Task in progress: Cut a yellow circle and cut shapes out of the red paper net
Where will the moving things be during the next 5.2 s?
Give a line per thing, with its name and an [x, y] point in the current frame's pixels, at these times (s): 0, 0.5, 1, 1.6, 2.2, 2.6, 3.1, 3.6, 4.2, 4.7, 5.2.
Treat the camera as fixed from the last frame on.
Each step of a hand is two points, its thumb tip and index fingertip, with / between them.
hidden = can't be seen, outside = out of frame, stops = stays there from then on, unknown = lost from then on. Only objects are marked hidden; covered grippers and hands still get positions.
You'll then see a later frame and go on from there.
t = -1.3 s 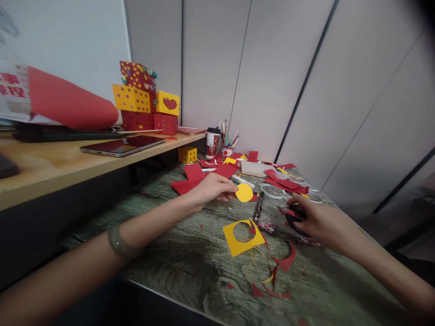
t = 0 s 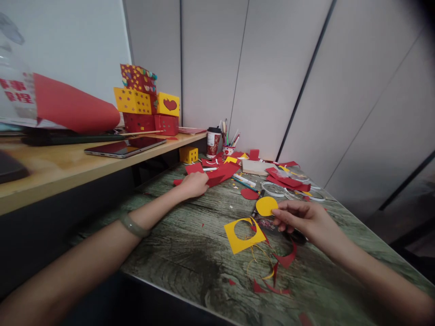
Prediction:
yellow paper circle: [267, 206] [264, 198] [238, 161] [234, 163] [239, 165] [241, 154] [267, 184] [241, 191] [246, 191] [248, 188] [253, 194]
black-handled scissors: [288, 229] [288, 229] [288, 229] [288, 229] [288, 229] [288, 229] [288, 229] [282, 221] [289, 208] [279, 212] [275, 216]
red paper box net: [209, 177] [229, 155] [241, 179] [240, 185] [240, 187] [248, 154] [211, 174] stops
left hand: [213, 187]/[208, 185] [217, 149]/[219, 151] [240, 176]/[242, 167] [233, 163]/[238, 160] [238, 164]/[244, 162] [231, 167]/[243, 151] [246, 198]/[250, 174] [246, 187]/[245, 191] [247, 192]/[243, 189] [251, 191]/[246, 185] [256, 197]/[246, 196]
right hand: [273, 211]/[273, 221] [271, 203]/[272, 213] [245, 166]/[244, 178] [252, 160]/[252, 156] [240, 173]/[242, 155] [252, 160]/[252, 161] [262, 173]/[266, 178] [289, 221]/[285, 212] [292, 213]/[283, 201] [272, 224]/[271, 212] [275, 228]/[267, 218]

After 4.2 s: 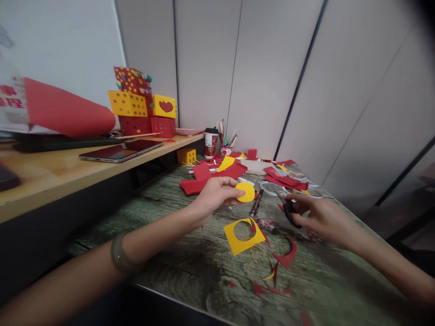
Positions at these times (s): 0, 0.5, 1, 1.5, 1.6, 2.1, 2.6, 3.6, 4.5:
yellow paper circle: [245, 192] [247, 189] [252, 195] [253, 197] [253, 197] [253, 196] [255, 199] [255, 199] [257, 204]
black-handled scissors: [287, 207] [277, 213] [272, 217] [272, 215] [273, 216] [276, 216] [275, 218] [274, 217] [277, 219]
left hand: [246, 193]/[242, 190] [249, 192]/[244, 186] [255, 198]/[245, 197] [256, 199]/[244, 200] [256, 199]/[244, 200] [256, 198]/[243, 198] [259, 201]/[245, 200] [258, 201]/[246, 202] [261, 205]/[248, 204]
right hand: [291, 213]/[282, 200] [271, 224]/[271, 213] [274, 229]/[267, 219] [268, 227]/[267, 219] [268, 226]/[268, 219] [271, 226]/[271, 221] [279, 227]/[277, 233] [274, 229]/[271, 223] [278, 230]/[272, 226]

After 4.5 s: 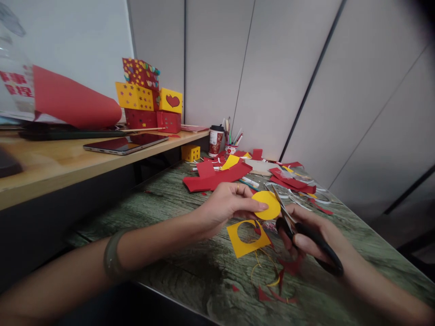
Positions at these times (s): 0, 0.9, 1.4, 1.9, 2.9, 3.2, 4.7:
yellow paper circle: [266, 206] [264, 202] [265, 203] [263, 200] [263, 199] [261, 197] [260, 194]
black-handled scissors: [290, 224] [287, 220] [289, 223] [292, 222] [284, 221] [285, 218] [294, 216]
left hand: [270, 207]/[255, 205] [268, 202]/[257, 201] [269, 203]/[257, 203] [266, 200]/[258, 197] [269, 198]/[258, 197] [268, 196]/[254, 196] [265, 194]/[255, 192]
right hand: [289, 235]/[281, 230] [286, 234]/[279, 229] [289, 238]/[281, 230] [283, 238]/[281, 225] [281, 234]/[276, 223] [282, 233]/[277, 221] [280, 228]/[283, 221]

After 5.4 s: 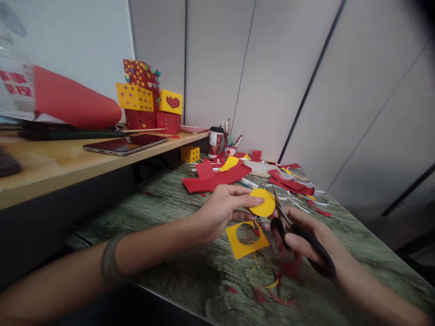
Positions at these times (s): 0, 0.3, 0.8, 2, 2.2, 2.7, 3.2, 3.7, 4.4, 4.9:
black-handled scissors: [283, 221] [284, 222] [287, 223] [291, 228] [290, 227] [287, 221] [287, 220] [290, 221] [285, 220] [289, 221]
left hand: [266, 202]/[268, 203] [267, 203]/[270, 204] [266, 202]/[269, 204] [264, 207]/[266, 209] [266, 206]/[267, 207] [266, 201]/[257, 203] [269, 205]/[260, 206] [267, 204]/[257, 203] stops
right hand: [281, 234]/[276, 229] [280, 235]/[277, 230] [279, 237]/[276, 229] [280, 249]/[281, 238] [278, 247]/[281, 237] [279, 233]/[278, 229] [282, 233]/[280, 231] [279, 235]/[283, 233] [279, 233]/[277, 229] [279, 234]/[281, 231]

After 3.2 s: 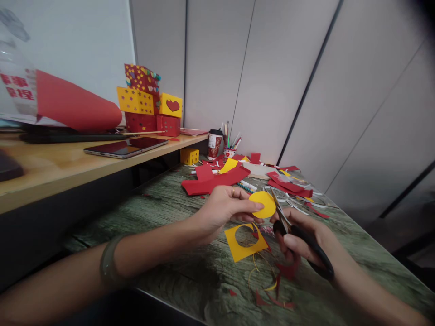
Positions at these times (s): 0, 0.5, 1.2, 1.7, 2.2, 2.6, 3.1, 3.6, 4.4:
left hand: [267, 207]/[258, 208] [264, 206]/[255, 205] [264, 203]/[258, 206] [263, 201]/[257, 203] [260, 196]/[258, 198] [263, 202]/[259, 202] stops
right hand: [279, 235]/[278, 233] [276, 237]/[280, 235] [277, 235]/[275, 231] [276, 236]/[279, 233] [277, 237]/[277, 232] [280, 239]/[276, 236] [277, 242]/[279, 237] [274, 244]/[279, 235] [273, 243]/[279, 236]

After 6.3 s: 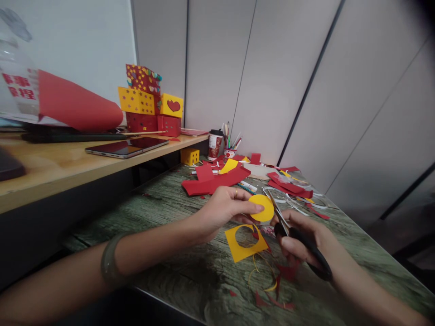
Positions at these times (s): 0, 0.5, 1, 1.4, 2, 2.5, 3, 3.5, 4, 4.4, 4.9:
left hand: [266, 209]/[264, 210] [264, 205]/[262, 203] [268, 210]/[262, 209] [266, 208]/[262, 208] [264, 204]/[264, 206] [265, 206]/[265, 207] [265, 204]/[262, 204] [266, 209]/[261, 208] [263, 201]/[257, 202] [266, 207]/[261, 208] [262, 201]/[257, 202]

